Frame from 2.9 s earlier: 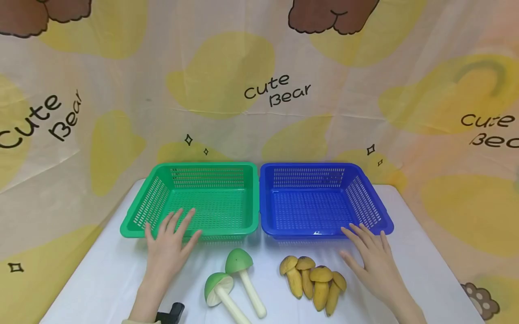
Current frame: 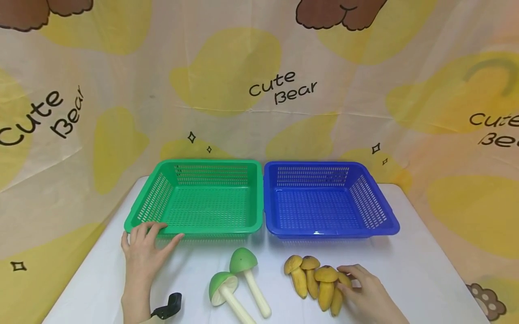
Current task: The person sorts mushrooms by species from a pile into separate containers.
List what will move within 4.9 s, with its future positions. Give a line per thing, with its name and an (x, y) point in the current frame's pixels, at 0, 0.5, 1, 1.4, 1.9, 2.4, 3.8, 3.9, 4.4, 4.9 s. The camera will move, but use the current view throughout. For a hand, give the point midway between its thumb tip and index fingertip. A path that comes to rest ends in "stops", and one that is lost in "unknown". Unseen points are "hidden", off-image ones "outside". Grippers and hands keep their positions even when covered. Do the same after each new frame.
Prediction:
yellow-brown toy mushroom: (339, 293) (346, 288) (344, 273) (334, 259) (316, 235) (286, 215) (227, 206) (227, 208) (228, 210) (219, 214)
right hand: (335, 279) (342, 276) (341, 263) (330, 250) (313, 224) (284, 203) (223, 196) stops

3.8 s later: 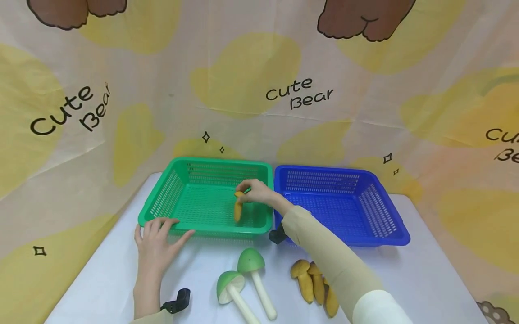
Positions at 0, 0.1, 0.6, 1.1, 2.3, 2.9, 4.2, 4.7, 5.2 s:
right hand: (234, 196) (232, 198) (233, 200) (233, 198) (256, 199) (272, 211) (312, 247) (325, 259) (329, 267)

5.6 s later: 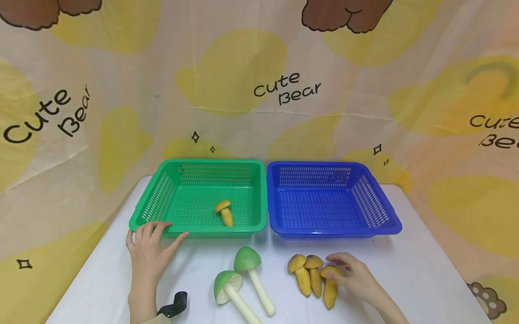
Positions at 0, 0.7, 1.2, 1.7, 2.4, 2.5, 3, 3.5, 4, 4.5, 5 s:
yellow-brown toy mushroom: (331, 286) (331, 286) (330, 286) (331, 284) (327, 272) (327, 269) (313, 254) (292, 231) (271, 216) (253, 207) (247, 205)
right hand: (322, 267) (324, 270) (325, 270) (326, 266) (324, 255) (323, 253) (308, 239) (287, 217) (265, 202) (245, 195) (238, 195)

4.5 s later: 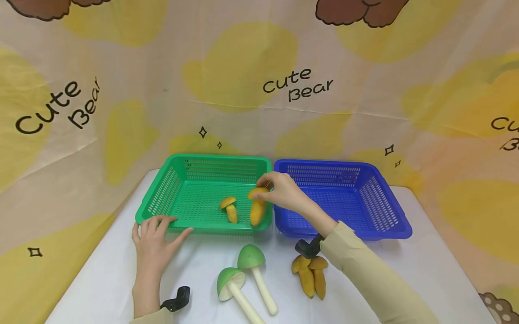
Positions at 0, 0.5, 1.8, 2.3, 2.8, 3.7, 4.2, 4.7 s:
right hand: (251, 193) (244, 192) (239, 200) (239, 198) (243, 198) (269, 219) (292, 234) (309, 248)

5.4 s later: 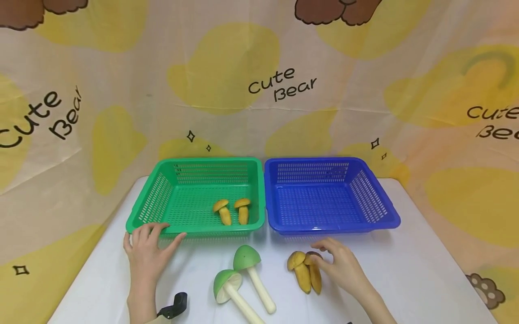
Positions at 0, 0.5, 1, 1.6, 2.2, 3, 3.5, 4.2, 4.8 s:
yellow-brown toy mushroom: (315, 272) (315, 272) (315, 272) (315, 272) (314, 266) (298, 249) (275, 232) (248, 207) (233, 191)
right hand: (308, 254) (306, 255) (306, 258) (306, 258) (306, 253) (290, 237) (266, 218) (236, 198) (223, 183)

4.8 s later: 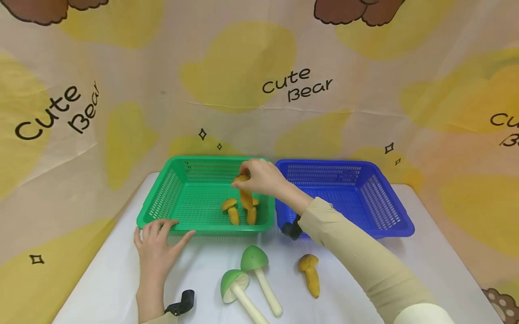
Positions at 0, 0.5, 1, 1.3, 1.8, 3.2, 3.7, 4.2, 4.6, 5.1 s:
yellow-brown toy mushroom: (244, 191) (244, 191) (243, 200) (244, 204) (241, 211) stops
right hand: (234, 182) (237, 184) (234, 195) (234, 196) (239, 193) (265, 203) (279, 219) (293, 235) (298, 247) (302, 257)

